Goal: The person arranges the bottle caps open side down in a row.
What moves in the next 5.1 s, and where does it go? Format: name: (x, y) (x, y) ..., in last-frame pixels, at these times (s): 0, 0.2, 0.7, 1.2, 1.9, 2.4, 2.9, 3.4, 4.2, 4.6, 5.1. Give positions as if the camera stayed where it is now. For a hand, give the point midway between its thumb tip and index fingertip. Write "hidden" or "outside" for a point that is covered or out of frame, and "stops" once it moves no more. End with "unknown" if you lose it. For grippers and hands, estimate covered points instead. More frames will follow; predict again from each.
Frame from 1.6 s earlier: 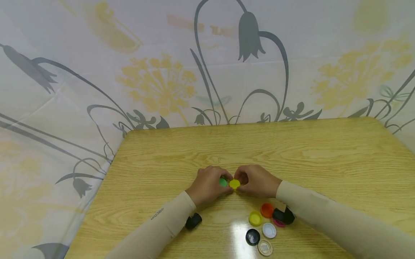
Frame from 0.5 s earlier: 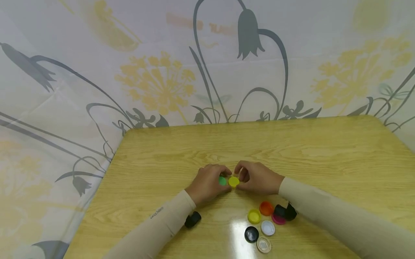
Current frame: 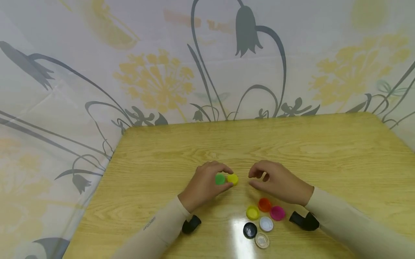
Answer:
orange bottle cap: (265, 205) (265, 205) (265, 205) (265, 205) (265, 204) (263, 202) (263, 202) (262, 201) (262, 192) (260, 194) (256, 191)
left hand: (236, 179) (239, 183) (250, 195) (262, 200) (265, 204) (263, 202) (263, 201) (263, 201) (262, 193) (259, 195) (257, 192)
right hand: (250, 181) (254, 187) (264, 197) (265, 201) (265, 206) (264, 204) (263, 203) (263, 204) (262, 194) (261, 197) (259, 192)

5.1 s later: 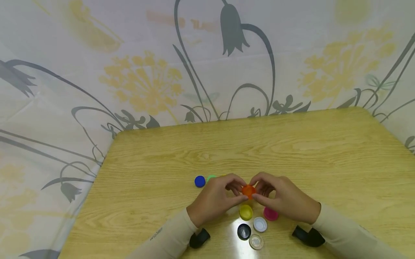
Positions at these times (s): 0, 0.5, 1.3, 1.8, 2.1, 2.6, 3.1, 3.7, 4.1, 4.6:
orange bottle cap: (248, 191) (247, 189) (248, 190) (248, 190) (249, 190) (248, 188) (249, 188) (244, 182) (242, 179) (240, 180)
left hand: (249, 192) (247, 189) (247, 192) (248, 191) (249, 189) (248, 188) (249, 188) (245, 182) (241, 179) (240, 181)
right hand: (251, 192) (252, 187) (251, 190) (250, 191) (251, 192) (250, 188) (249, 189) (247, 183) (243, 181) (242, 181)

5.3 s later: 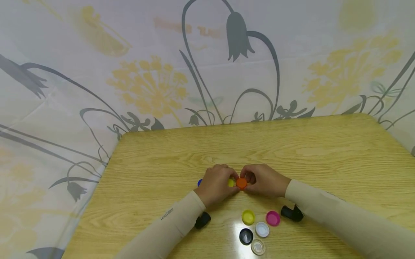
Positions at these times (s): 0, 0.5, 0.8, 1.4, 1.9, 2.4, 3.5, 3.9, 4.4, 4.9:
left hand: (241, 184) (241, 184) (241, 184) (239, 181) (244, 200) (246, 211) (246, 216) stops
right hand: (244, 184) (244, 184) (244, 184) (248, 182) (250, 201) (250, 212) (249, 215) stops

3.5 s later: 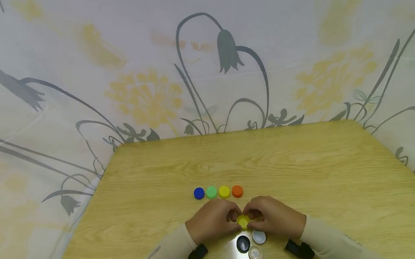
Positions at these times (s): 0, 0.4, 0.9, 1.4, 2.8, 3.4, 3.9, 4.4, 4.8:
yellow bottle cap: (243, 222) (243, 222) (243, 222) (243, 221) (243, 208) (243, 206) stops
left hand: (242, 222) (243, 221) (243, 222) (243, 221) (243, 206) stops
right hand: (245, 220) (246, 221) (246, 220) (246, 221) (247, 208) (245, 207) stops

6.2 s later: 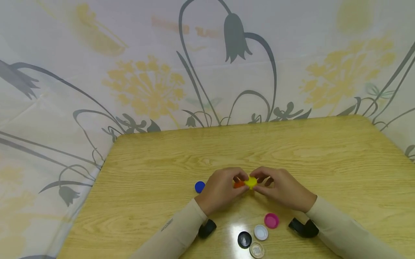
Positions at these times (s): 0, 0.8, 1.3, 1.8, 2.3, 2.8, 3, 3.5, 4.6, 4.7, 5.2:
left hand: (250, 184) (252, 179) (251, 182) (252, 184) (251, 184) (251, 184) (251, 184) (252, 180) (268, 207) (268, 209) (268, 215)
right hand: (252, 182) (255, 181) (255, 183) (255, 185) (254, 185) (254, 185) (254, 185) (260, 183) (274, 217) (274, 218) (275, 222)

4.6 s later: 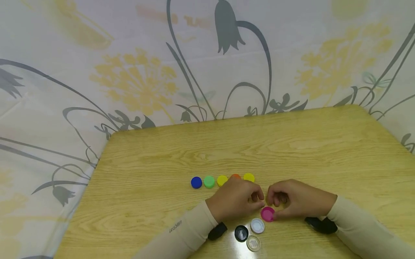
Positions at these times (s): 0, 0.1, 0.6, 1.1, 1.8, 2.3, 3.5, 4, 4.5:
pink bottle cap: (268, 214) (268, 214) (268, 214) (266, 211) (267, 205) (266, 193) (263, 182) stops
left hand: (264, 201) (264, 203) (264, 208) (266, 210) (265, 205) (266, 194) (264, 182) stops
right hand: (270, 210) (270, 212) (271, 215) (269, 211) (269, 205) (269, 194) (267, 179) stops

